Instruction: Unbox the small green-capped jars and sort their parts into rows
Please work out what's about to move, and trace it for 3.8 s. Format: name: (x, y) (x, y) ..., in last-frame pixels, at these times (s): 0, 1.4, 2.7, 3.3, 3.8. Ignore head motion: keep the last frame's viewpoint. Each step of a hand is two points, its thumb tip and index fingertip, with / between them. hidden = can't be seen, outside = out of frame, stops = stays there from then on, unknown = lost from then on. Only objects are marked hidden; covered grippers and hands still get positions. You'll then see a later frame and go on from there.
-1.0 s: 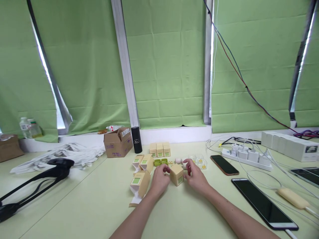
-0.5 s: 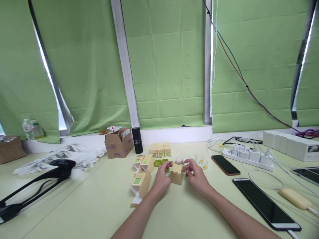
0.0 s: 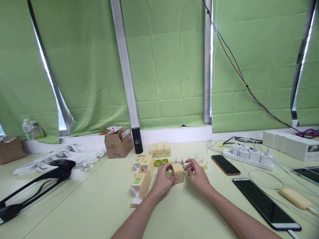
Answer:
small tan carton with green label: (178, 173) (175, 165) (182, 170) (181, 168) (179, 168)
left hand: (176, 178)/(172, 166) (175, 171)/(180, 167) (177, 176)/(179, 162) (176, 175)/(177, 159) (176, 175)/(177, 159)

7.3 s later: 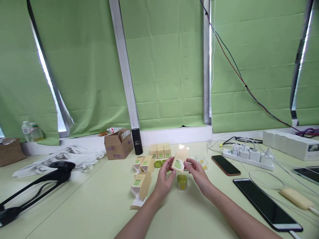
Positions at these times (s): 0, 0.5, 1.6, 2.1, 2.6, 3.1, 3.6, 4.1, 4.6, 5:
left hand: (176, 170)/(174, 158) (176, 170)/(174, 158) (177, 170)/(172, 159) (177, 173)/(172, 159) (173, 167)/(174, 159) (181, 173)/(173, 159) (173, 165)/(173, 161) (176, 167)/(175, 166) (168, 167)/(171, 166) (169, 169)/(174, 170)
right hand: (184, 161)/(182, 161) (183, 163)/(182, 161) (181, 167)/(180, 162) (182, 164)/(180, 163) (184, 162)/(183, 162) (184, 162)/(179, 165) (185, 161)/(181, 163) (184, 164)/(180, 165) (185, 164)/(184, 163) (182, 169)/(181, 163)

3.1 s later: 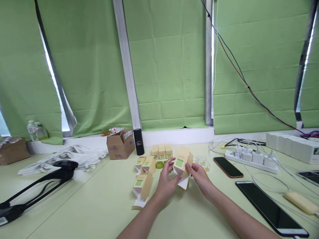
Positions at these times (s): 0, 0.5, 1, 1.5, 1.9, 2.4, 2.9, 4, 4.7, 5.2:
small tan carton with green label: (183, 163) (184, 166) (182, 167) (180, 164) (181, 167) (159, 146) (122, 181) (131, 186) (131, 184) (131, 184)
green jar cap: (184, 181) (184, 181) (184, 181) (184, 181) (184, 181) (184, 181) (184, 181) (184, 181) (184, 181) (180, 170)
clear jar body with yellow print: (184, 188) (184, 188) (184, 188) (184, 188) (184, 188) (184, 188) (184, 188) (184, 188) (184, 188) (183, 175)
left hand: (182, 174)/(175, 159) (175, 166)/(175, 162) (178, 168)/(177, 167) (169, 168)/(173, 167) (171, 169)/(176, 171) (155, 152)/(152, 155) (118, 175)/(112, 184) (128, 180)/(120, 192) (179, 188)/(180, 171) (183, 175)/(181, 171)
right hand: (186, 163)/(181, 166) (187, 163)/(183, 164) (186, 165)/(182, 166) (187, 165)/(186, 164) (184, 170)/(183, 164) (187, 168)/(185, 167) (187, 168)/(185, 167) (186, 170)/(184, 169) (192, 172)/(187, 166) (184, 170)/(183, 168)

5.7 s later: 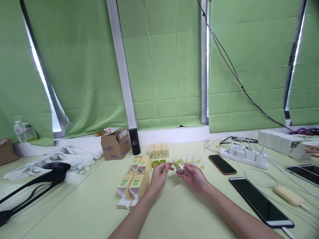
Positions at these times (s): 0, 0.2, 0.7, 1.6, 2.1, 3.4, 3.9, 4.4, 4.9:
green jar cap: (179, 163) (180, 163) (175, 168) (175, 170) (173, 169) (164, 165) stops
clear jar body with yellow print: (180, 169) (181, 169) (181, 170) (181, 171) (179, 171) (188, 152) (191, 164) (191, 165) hidden
left hand: (170, 164)/(173, 169) (171, 164)/(173, 167) (173, 167)/(172, 164) (171, 168)/(171, 171) (170, 167)/(170, 168) (162, 161)/(160, 165) (163, 160)/(161, 165) (163, 161)/(161, 165) (165, 163)/(163, 167)
right hand: (184, 163)/(181, 166) (184, 163)/(182, 165) (178, 171)/(180, 161) (177, 177)/(176, 162) (177, 176)/(176, 163) (192, 154)/(193, 154) (197, 166)/(193, 168) (199, 166)/(195, 168) (191, 164)/(185, 157)

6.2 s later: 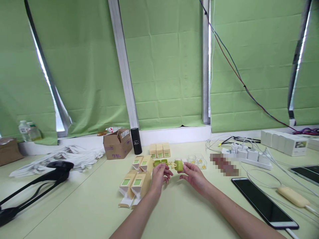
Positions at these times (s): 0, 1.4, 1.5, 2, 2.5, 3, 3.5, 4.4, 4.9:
green jar cap: (178, 166) (173, 169) (173, 169) (172, 169) (175, 170) (175, 169) (175, 167) (169, 162) (167, 161)
small white jar insert: hidden (179, 170) (179, 170) (177, 169) (179, 168) (180, 167) (187, 160) (185, 161) (180, 160)
left hand: (167, 162)/(167, 169) (177, 171)/(177, 166) (176, 171)/(177, 166) (176, 170)/(177, 167) (178, 175)/(177, 164) (178, 172)/(177, 164) (174, 170)/(173, 162) (169, 164)/(165, 158) (166, 164)/(163, 157)
right hand: (183, 166)/(179, 166) (181, 173)/(175, 166) (180, 173)/(175, 166) (183, 174)/(175, 167) (182, 171)/(177, 165) (181, 169)/(178, 166) (190, 158)/(186, 159) (182, 166)/(184, 156) (184, 163)/(178, 159)

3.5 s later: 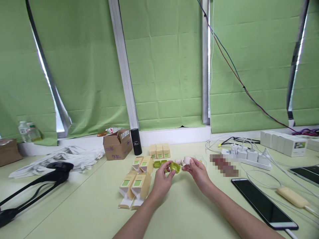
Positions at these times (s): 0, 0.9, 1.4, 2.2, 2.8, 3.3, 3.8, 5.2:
green jar cap: (175, 167) (169, 163) (167, 162) (167, 162) (168, 162) (173, 164) (176, 166) (176, 167)
small white jar insert: (187, 161) (185, 162) (180, 161) (178, 166) (178, 167) hidden hidden hidden
left hand: (174, 170)/(173, 162) (169, 165)/(165, 158) (167, 164)/(163, 158) (167, 165)/(164, 158) (168, 167)/(165, 159) (175, 168)/(170, 163) (176, 167)/(174, 165) (172, 168)/(172, 166)
right hand: (190, 159)/(186, 160) (182, 166)/(184, 156) (184, 163)/(178, 160) (182, 168)/(176, 167) (185, 166)/(179, 158) (176, 175)/(176, 161) stops

